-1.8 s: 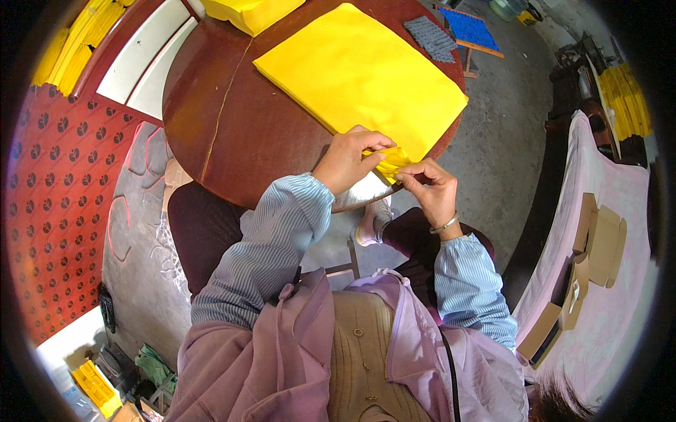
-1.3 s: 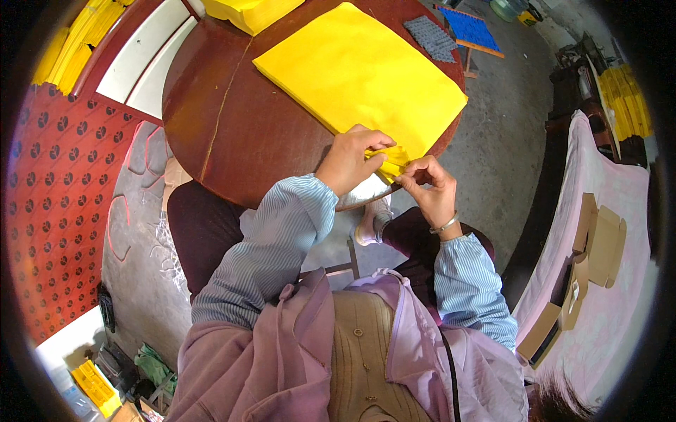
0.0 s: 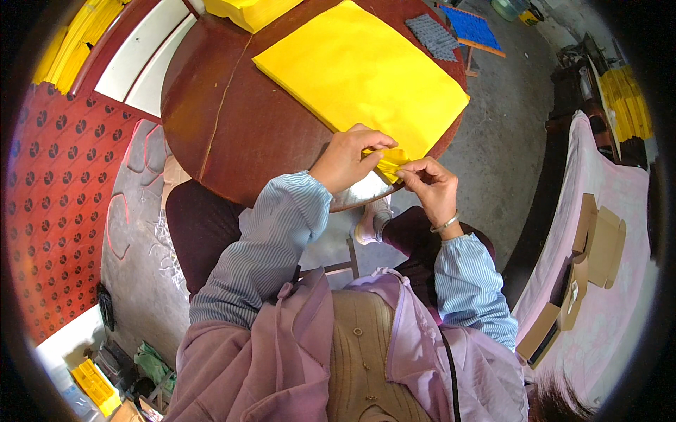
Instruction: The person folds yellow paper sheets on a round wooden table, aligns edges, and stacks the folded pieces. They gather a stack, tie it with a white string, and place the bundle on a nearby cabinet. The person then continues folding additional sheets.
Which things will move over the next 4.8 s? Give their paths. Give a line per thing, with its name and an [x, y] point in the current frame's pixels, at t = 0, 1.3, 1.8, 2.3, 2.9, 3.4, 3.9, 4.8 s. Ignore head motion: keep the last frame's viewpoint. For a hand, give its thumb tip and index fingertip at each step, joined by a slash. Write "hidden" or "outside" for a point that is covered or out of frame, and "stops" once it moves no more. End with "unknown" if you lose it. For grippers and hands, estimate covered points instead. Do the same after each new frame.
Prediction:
left hand: [376, 157]/[389, 142] [377, 165]/[392, 144] [378, 164]/[391, 144] [380, 166]/[391, 146] [385, 172]/[392, 156] [396, 179]/[398, 168] [388, 157]/[390, 148] [381, 157]/[388, 147]
right hand: [400, 174]/[403, 170] [400, 173]/[403, 170] [400, 172]/[403, 170] [401, 171]/[403, 169] [455, 118]/[451, 115] [450, 57]/[447, 45] [429, 171]/[435, 167] [402, 174]/[405, 169]

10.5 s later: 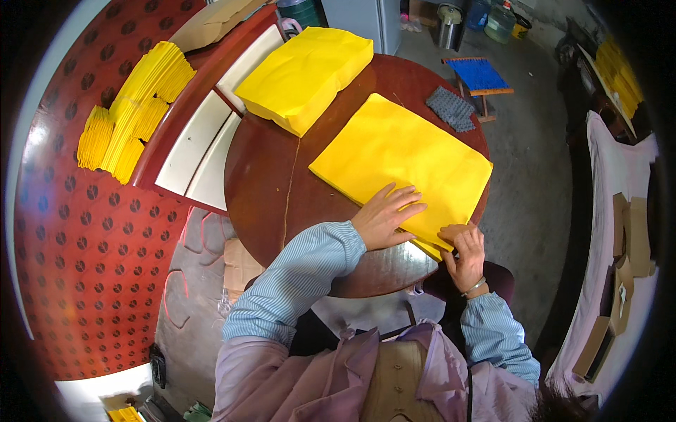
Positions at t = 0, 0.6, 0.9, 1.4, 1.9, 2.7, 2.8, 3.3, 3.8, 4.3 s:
stack of yellow paper sheets: [404, 166] [406, 170] [402, 198] [400, 214] stops
left hand: [409, 237]/[423, 205] [337, 160]/[328, 131] [330, 222]/[317, 189] [339, 228]/[339, 218] [339, 201]/[341, 186] [344, 197]/[342, 186] [348, 200]/[347, 190] [353, 259]/[357, 246] [340, 238]/[322, 213] [336, 231]/[313, 209]
right hand: [445, 251]/[446, 236] [449, 251]/[449, 224] [474, 250]/[466, 228] [477, 252]/[470, 231] [478, 252]/[471, 232] [484, 251]/[473, 229] [484, 249]/[472, 229] [482, 238]/[470, 229] [472, 200]/[471, 195] [472, 210]/[476, 210]

